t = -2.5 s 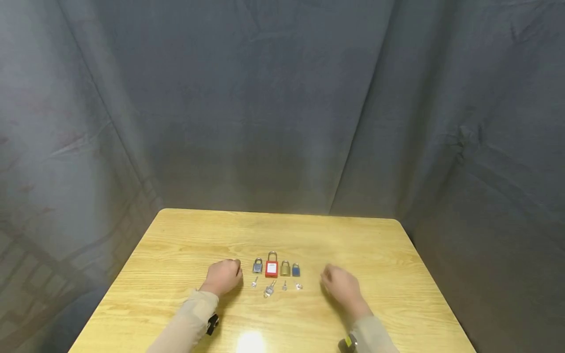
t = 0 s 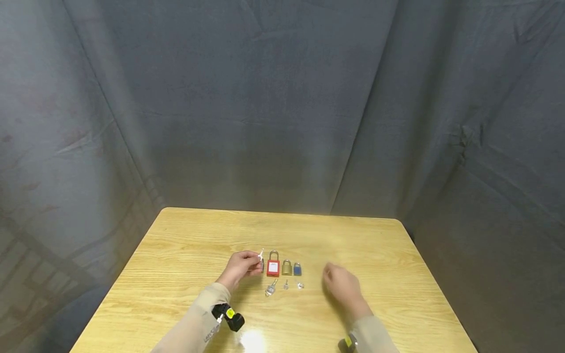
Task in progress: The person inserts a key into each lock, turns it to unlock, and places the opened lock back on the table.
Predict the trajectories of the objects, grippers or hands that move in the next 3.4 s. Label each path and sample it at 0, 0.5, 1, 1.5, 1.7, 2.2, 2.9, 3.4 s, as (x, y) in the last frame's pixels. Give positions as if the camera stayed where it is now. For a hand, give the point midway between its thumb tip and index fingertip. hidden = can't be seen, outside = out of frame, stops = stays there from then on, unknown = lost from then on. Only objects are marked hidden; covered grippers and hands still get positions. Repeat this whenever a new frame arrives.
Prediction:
small silver key: (260, 255) (256, 250) (253, 246) (248, 245) (247, 245) (247, 246) (245, 248) hidden
left hand: (263, 261) (257, 256) (254, 251) (250, 250) (248, 250) stops
right hand: (327, 279) (328, 279) (328, 279) (327, 279) (326, 279) (326, 278) (309, 266) unknown

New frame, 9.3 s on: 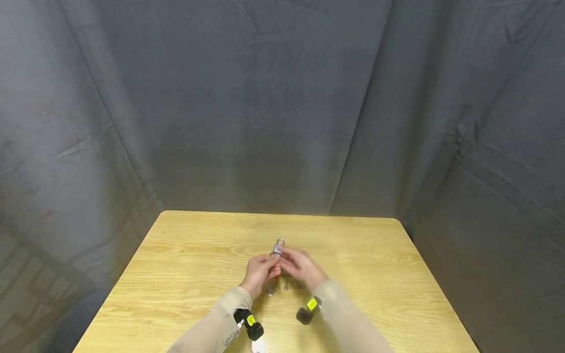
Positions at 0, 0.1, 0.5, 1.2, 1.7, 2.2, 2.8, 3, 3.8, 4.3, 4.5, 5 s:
left hand: (281, 260) (281, 260) (281, 258) (280, 263) (278, 257) (281, 259) (284, 261) (284, 263) (276, 245) stops

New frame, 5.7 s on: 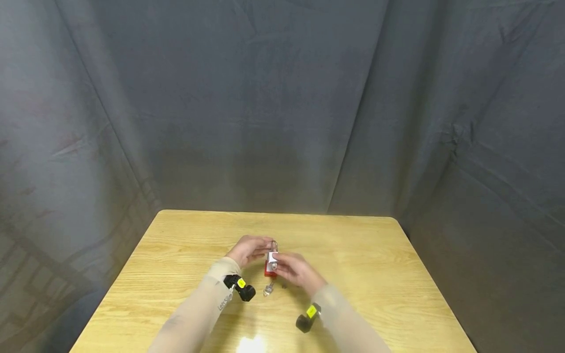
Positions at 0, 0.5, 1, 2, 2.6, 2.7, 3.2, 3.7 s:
left hand: (273, 244) (275, 243) (277, 244) (276, 245) (247, 248) (243, 251) (234, 256) unknown

